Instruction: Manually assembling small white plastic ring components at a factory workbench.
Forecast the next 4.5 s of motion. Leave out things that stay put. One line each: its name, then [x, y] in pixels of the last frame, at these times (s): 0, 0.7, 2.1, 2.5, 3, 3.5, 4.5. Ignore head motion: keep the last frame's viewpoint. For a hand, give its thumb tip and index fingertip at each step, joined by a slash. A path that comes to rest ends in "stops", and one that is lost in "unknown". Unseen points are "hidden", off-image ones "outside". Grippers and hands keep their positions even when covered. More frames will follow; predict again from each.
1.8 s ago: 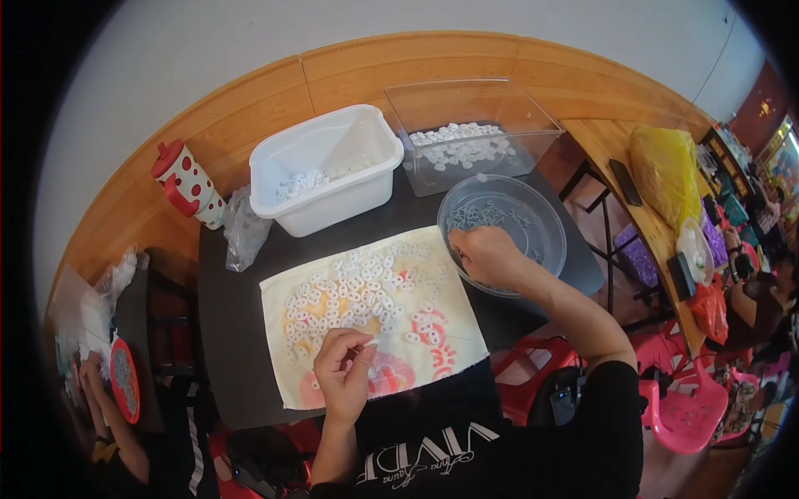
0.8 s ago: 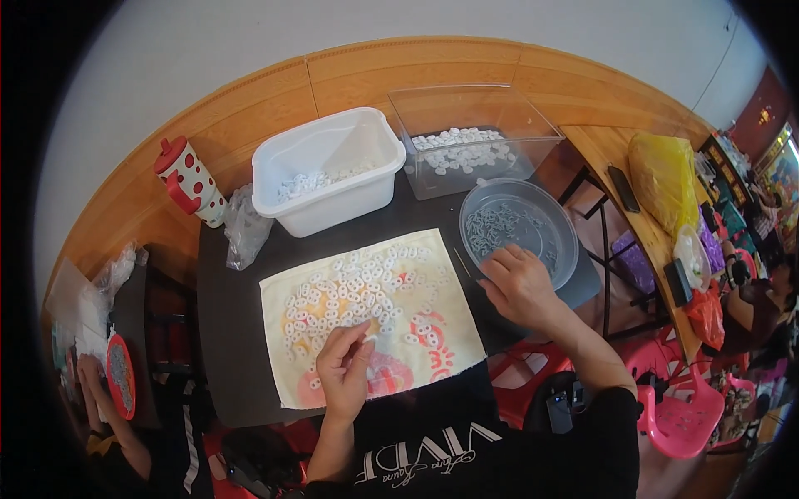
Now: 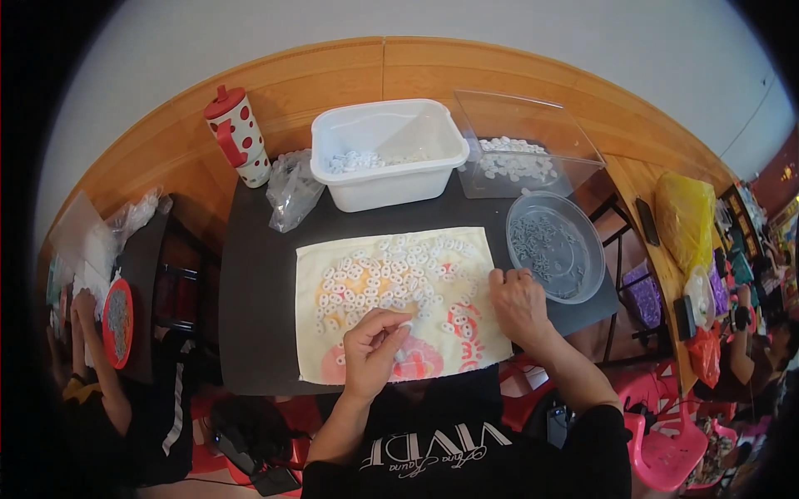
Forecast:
left hand: [405, 333]/[407, 316] [395, 323]/[400, 309] [402, 326]/[404, 314] [398, 329]/[403, 318] [398, 328]/[402, 318] [401, 328]/[401, 318] [396, 318]/[397, 308]
right hand: [503, 297]/[503, 284] [437, 339]/[434, 335] [417, 345]/[426, 342] [415, 347]/[426, 351] [415, 342]/[419, 341] [422, 336]/[418, 319] [428, 332]/[421, 322]

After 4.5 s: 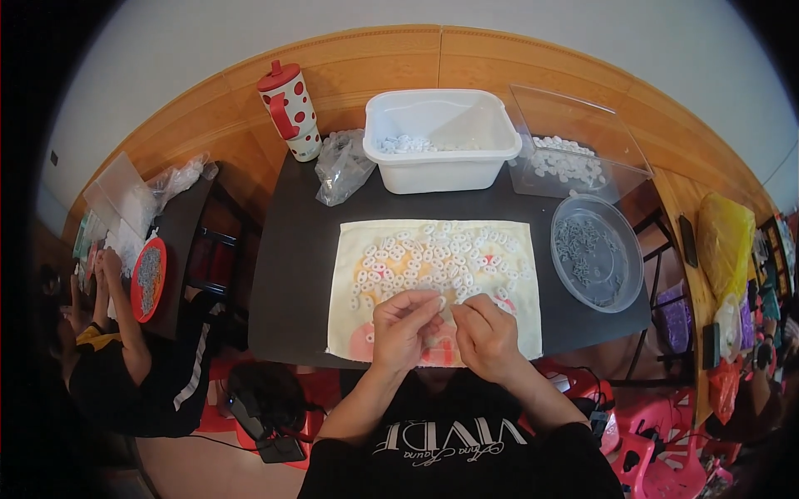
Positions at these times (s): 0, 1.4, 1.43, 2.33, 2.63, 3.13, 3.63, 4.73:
small white plastic ring: [442, 302] [440, 306] [439, 304] [443, 304] [443, 304] [444, 308] [442, 308] [444, 320]
left hand: [431, 303]/[434, 293] [434, 309]/[440, 302] [432, 308]/[438, 301] [433, 306]/[439, 291] [434, 307]/[440, 292] [439, 309]/[442, 299] [436, 312]/[441, 304] [436, 318]/[444, 310]
right hand: [461, 320]/[455, 309] [456, 346]/[455, 329] [455, 349]/[455, 335] [450, 323]/[455, 304] [451, 323]/[456, 305] [452, 320]/[457, 309] [457, 317]/[450, 303] [459, 336]/[456, 318]

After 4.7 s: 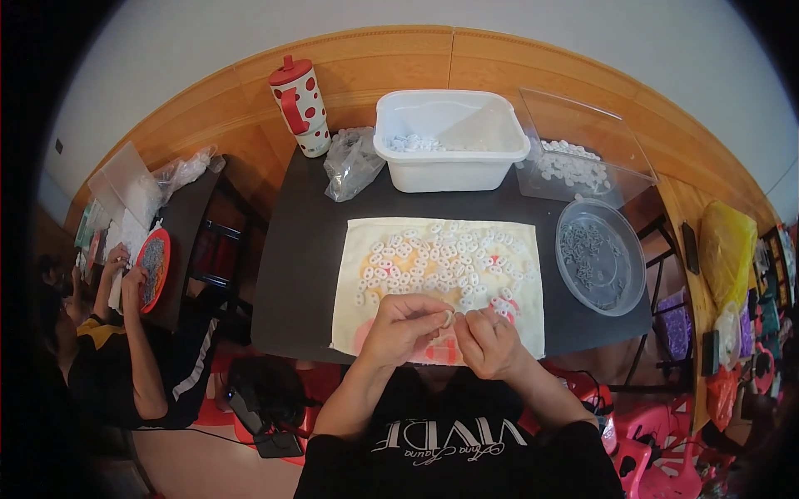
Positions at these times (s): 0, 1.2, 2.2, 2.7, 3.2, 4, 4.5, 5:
left hand: [441, 316]/[448, 309] [445, 324]/[449, 312] [451, 329]/[459, 321] [449, 331]/[454, 319] [436, 318]/[438, 305] [449, 319]/[450, 312] [450, 325]/[454, 323] [450, 329]/[452, 329]
right hand: [463, 335]/[460, 316] [506, 333]/[498, 315] [508, 310]/[507, 304] [464, 329]/[463, 322] [476, 325]/[478, 321] [473, 313]/[478, 302] [469, 320]/[471, 307] [466, 325]/[461, 319]

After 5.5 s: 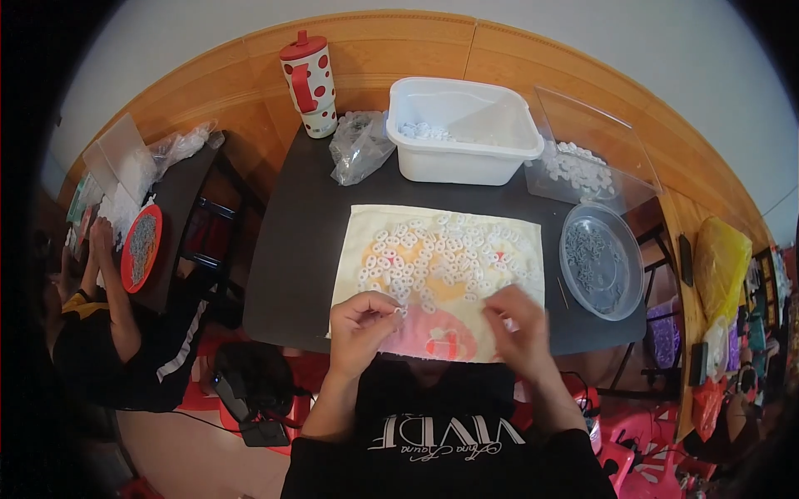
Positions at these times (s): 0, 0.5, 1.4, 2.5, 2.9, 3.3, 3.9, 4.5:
small white plastic ring: [401, 311] [402, 311] [423, 315] [453, 320] [451, 317] hidden hidden hidden
left hand: [397, 318]/[395, 312] [400, 319]/[403, 300] [420, 323]/[421, 309] [449, 336]/[457, 305] [445, 329]/[451, 306] [440, 326]/[449, 311] [435, 329]/[444, 317] [428, 333]/[437, 324]
right hand: [488, 312]/[488, 302] [432, 314]/[436, 310] [450, 330]/[454, 323] [460, 320]/[461, 317] [461, 323]/[462, 319] [458, 324]/[456, 319] [456, 334]/[451, 326] [452, 343]/[443, 331]

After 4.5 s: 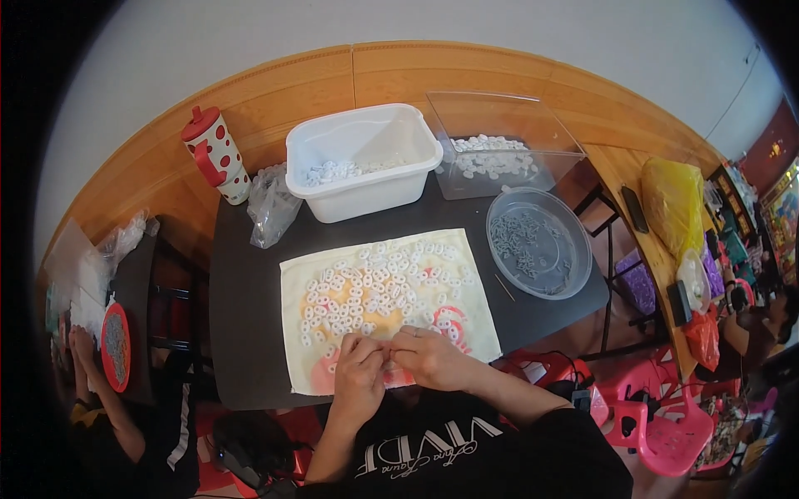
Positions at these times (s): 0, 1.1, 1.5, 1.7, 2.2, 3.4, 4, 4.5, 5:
left hand: [383, 363]/[387, 353] [361, 369]/[363, 357] [293, 342]/[292, 334] [292, 333]/[292, 325] [319, 317]/[317, 309] [310, 176]/[300, 190] [312, 219]/[301, 190] [317, 225]/[307, 192] [314, 227]/[304, 196]
right hand: [408, 367]/[395, 358] outside outside outside outside [409, 177]/[394, 167] [402, 224]/[391, 212] [369, 219]/[347, 195] [362, 209]/[349, 194]

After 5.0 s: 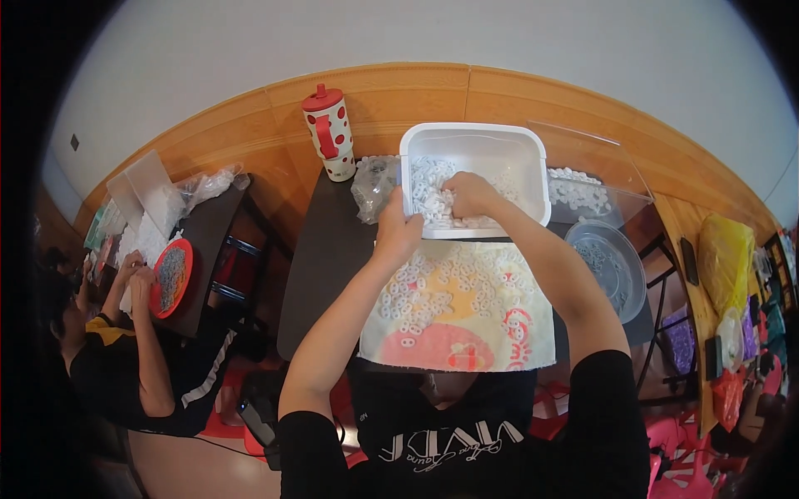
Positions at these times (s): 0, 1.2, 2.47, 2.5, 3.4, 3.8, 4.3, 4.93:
handful of white plastic rings: [447, 200] [453, 299] stops
left hand: [415, 215]/[411, 186] [422, 182]/[422, 189] [445, 335]/[445, 317] [450, 336]/[450, 317] [432, 330]/[435, 319] [418, 331]/[400, 302] [443, 339]/[449, 328] [438, 324]/[445, 312]
right hand: [456, 211]/[446, 196] [475, 313]/[450, 298] [484, 336]/[480, 320] [482, 337]/[478, 320] [623, 297]/[619, 292] [619, 296]/[615, 294] [620, 287]/[619, 283] [504, 342]/[503, 337]

